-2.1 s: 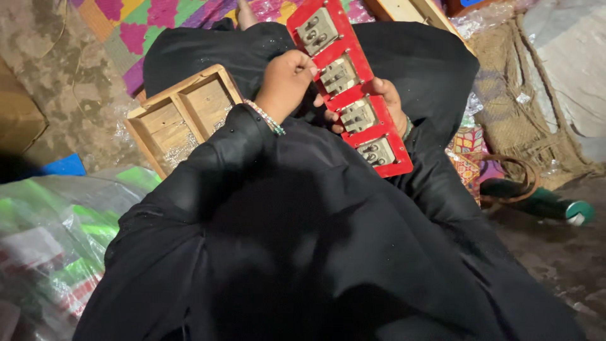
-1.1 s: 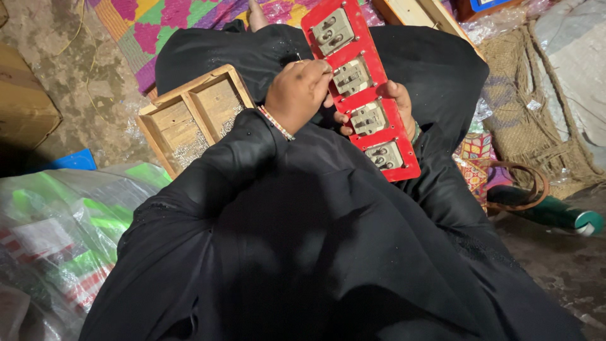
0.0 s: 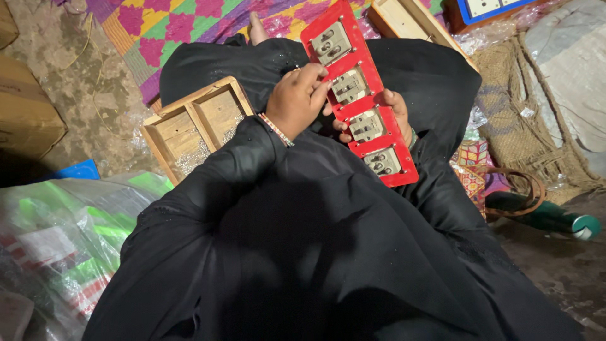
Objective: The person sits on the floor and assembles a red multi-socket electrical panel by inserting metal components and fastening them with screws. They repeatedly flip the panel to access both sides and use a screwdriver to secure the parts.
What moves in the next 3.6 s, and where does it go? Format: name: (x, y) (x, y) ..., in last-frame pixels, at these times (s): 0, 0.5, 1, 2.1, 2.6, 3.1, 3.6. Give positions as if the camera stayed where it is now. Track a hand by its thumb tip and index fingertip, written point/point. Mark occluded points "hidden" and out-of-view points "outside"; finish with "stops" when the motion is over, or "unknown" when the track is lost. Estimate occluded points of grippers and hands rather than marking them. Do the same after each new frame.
left hand: (326, 84)/(323, 75) (322, 82)/(319, 73) (323, 82)/(320, 74) (315, 79)/(312, 73) (293, 60)/(301, 45) (337, 109)/(322, 75) (339, 107)/(342, 80)

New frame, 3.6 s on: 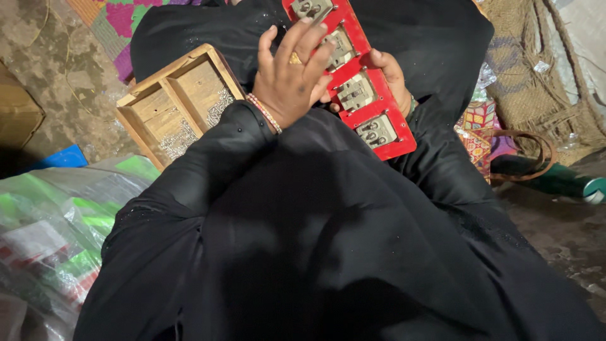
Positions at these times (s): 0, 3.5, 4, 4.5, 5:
red multi-socket electrical panel: (347, 68) (288, 38) (295, 42) (292, 22) (308, 36)
left hand: (326, 76)/(327, 44) outside (179, 124)/(175, 120) (188, 127)/(187, 125) (220, 93)/(216, 86)
right hand: (376, 50)/(334, 54) (323, 110)/(322, 73) (340, 88)/(320, 70) (340, 66)/(311, 58) (359, 74)/(321, 63)

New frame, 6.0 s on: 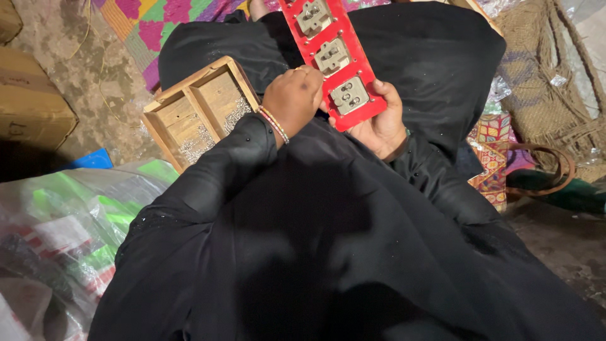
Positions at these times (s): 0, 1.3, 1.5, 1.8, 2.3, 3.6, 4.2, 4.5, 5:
red multi-socket electrical panel: (326, 39) (326, 33) (328, 32) (326, 32) (325, 31) (326, 32) (331, 29) (328, 28) (284, 57)
left hand: (319, 87)/(318, 79) (323, 76)/(319, 75) (322, 77)/(322, 73) (322, 77)/(316, 70) (320, 76)/(312, 69) (320, 76)/(314, 64) (318, 74)/(316, 65) (302, 72)/(306, 65) (287, 107)/(276, 47)
right hand: (380, 80)/(336, 72) (380, 79)/(339, 64) (381, 79)/(339, 65) (381, 79)/(339, 65) (380, 78)/(339, 65) (381, 76)/(337, 64) (384, 76)/(339, 63) (379, 81)/(342, 65) (344, 123)/(347, 91)

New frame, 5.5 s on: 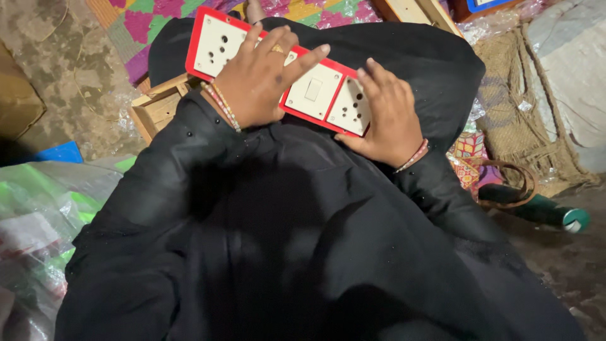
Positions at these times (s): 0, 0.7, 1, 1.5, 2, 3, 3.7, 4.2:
red multi-socket electrical panel: (286, 74) (317, 85) (315, 83) (315, 83) (311, 93) stops
left hand: (284, 94)/(326, 46) (226, 76)/(230, 62) (206, 121)/(206, 115) (235, 115)/(235, 110) (221, 112)/(220, 111) (347, 86)/(350, 86) (347, 88)/(352, 85) (345, 101)/(352, 92)
right hand: (340, 136)/(359, 76) (360, 132)/(370, 85) (358, 129)/(367, 85) (360, 131)/(367, 84) (355, 135)/(362, 85) (349, 136)/(370, 65) (350, 138)/(367, 70) (355, 137)/(368, 70)

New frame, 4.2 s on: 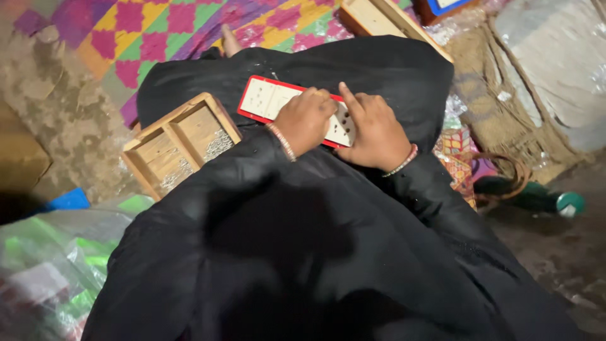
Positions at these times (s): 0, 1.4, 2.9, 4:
red multi-socket electrical panel: (295, 112) (289, 100) (293, 81) (306, 87)
left hand: (328, 116)/(333, 107) (301, 116)/(326, 62) (181, 156)/(173, 153) (191, 158)/(191, 156)
right hand: (341, 148)/(343, 85) (335, 138)/(335, 113) (340, 94)/(309, 103) (339, 97)/(308, 103)

